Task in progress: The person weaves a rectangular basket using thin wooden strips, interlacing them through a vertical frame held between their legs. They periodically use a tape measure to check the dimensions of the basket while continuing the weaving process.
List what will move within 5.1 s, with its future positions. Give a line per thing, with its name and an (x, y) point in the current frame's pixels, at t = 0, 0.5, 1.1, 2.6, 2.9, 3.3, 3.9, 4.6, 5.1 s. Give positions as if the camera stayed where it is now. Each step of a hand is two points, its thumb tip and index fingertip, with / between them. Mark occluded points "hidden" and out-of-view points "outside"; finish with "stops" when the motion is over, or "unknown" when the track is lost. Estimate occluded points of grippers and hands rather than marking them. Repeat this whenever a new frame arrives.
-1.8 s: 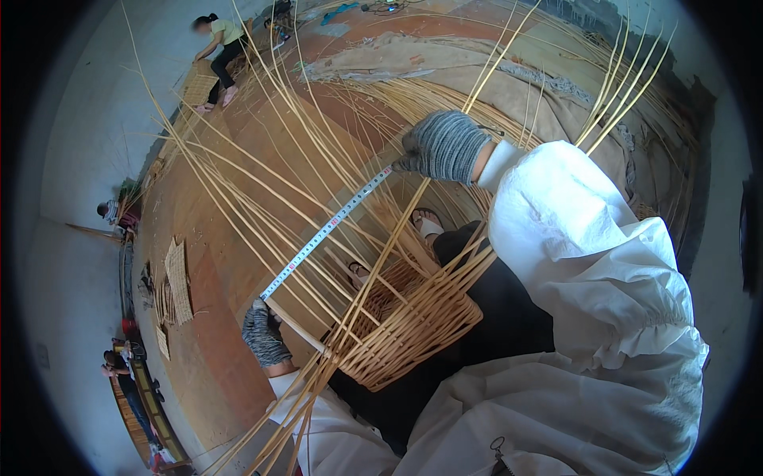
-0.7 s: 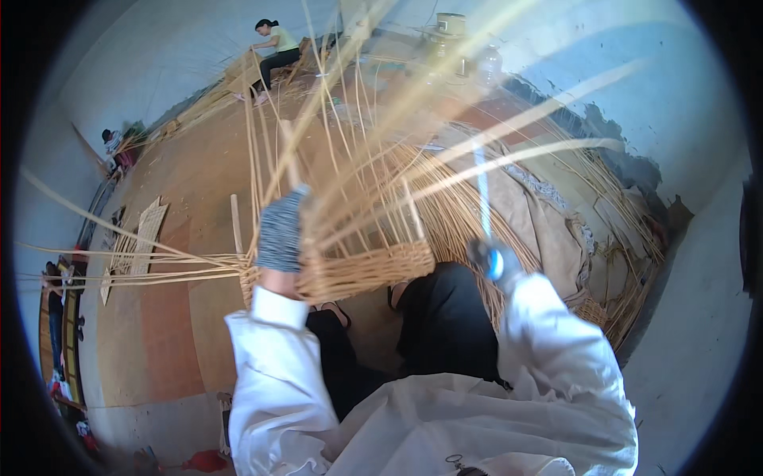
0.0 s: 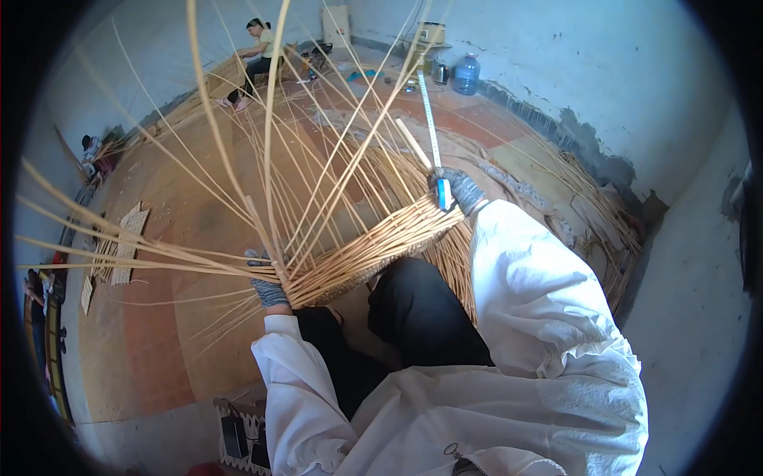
rectangular wicker basket: (364, 252) (364, 273) (358, 296) (367, 303) (369, 301) (362, 311) (359, 322) (360, 322) (364, 316)
blue tape measure: (439, 169) (436, 202) (440, 220) (332, 223) (370, 205) (369, 210) (352, 221) (351, 219) (450, 230)
left hand: (251, 255)/(262, 246) (243, 279)/(255, 270) (240, 306)/(245, 290) (272, 263)/(250, 247) (267, 266)/(255, 248) (246, 255)/(245, 249) (235, 251)/(233, 258) (239, 248)/(237, 258) (254, 307)/(262, 307)
right hand: (435, 170)/(431, 178) (439, 205)/(436, 212) (439, 217)/(430, 230) (384, 209)/(396, 211) (442, 183)/(445, 186) (439, 190)/(445, 189) (419, 200)/(416, 200) (421, 200)/(410, 202) (478, 259)/(481, 268)

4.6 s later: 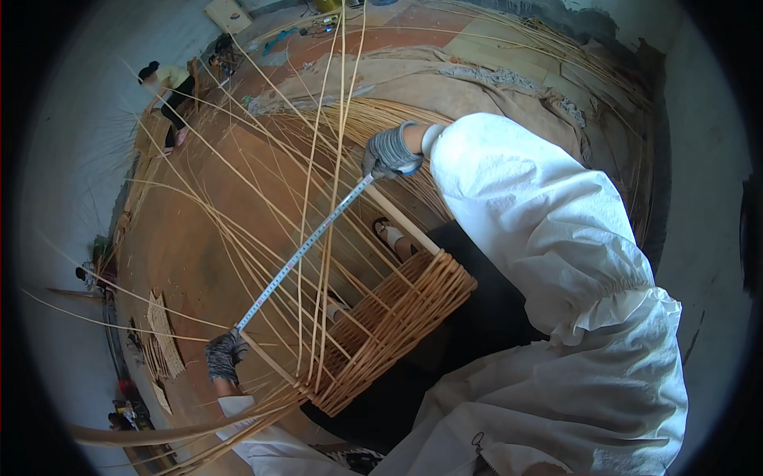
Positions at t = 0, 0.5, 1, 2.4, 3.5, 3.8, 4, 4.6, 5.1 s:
rectangular wicker basket: (384, 326) (383, 323) (384, 332) (362, 342) (354, 355) (358, 352) (372, 336) stops
blue tape measure: (314, 238) (435, 189) hidden hidden hidden hidden hidden hidden hidden
left hand: (231, 326)/(235, 334) (275, 374)/(282, 368) (424, 337)/(384, 302) (285, 350)/(297, 349) (283, 357)/(296, 357) (280, 369)/(289, 368) (288, 424)/(287, 416) (344, 347)/(337, 348) (329, 333)/(320, 338)
right hand: (381, 173)/(369, 181) (485, 213)/(492, 218) (479, 295)/(466, 255) (384, 334)/(378, 329) (325, 296)/(315, 298) (361, 341)/(356, 328) (360, 326)/(359, 320) (291, 292)/(273, 277) (377, 278)/(377, 275)

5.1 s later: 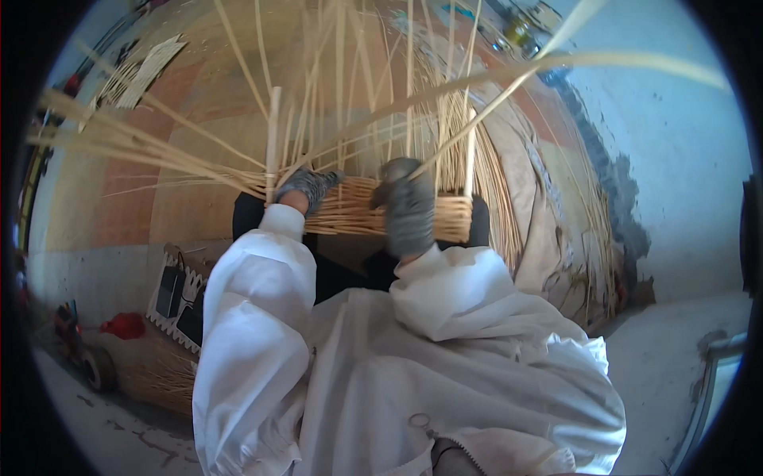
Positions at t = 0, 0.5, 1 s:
left hand: (335, 175)/(316, 174) (388, 194)/(370, 190) (409, 197)/(369, 167)
right hand: (423, 176)/(421, 175) (425, 127)/(432, 115) (472, 168)/(467, 163)

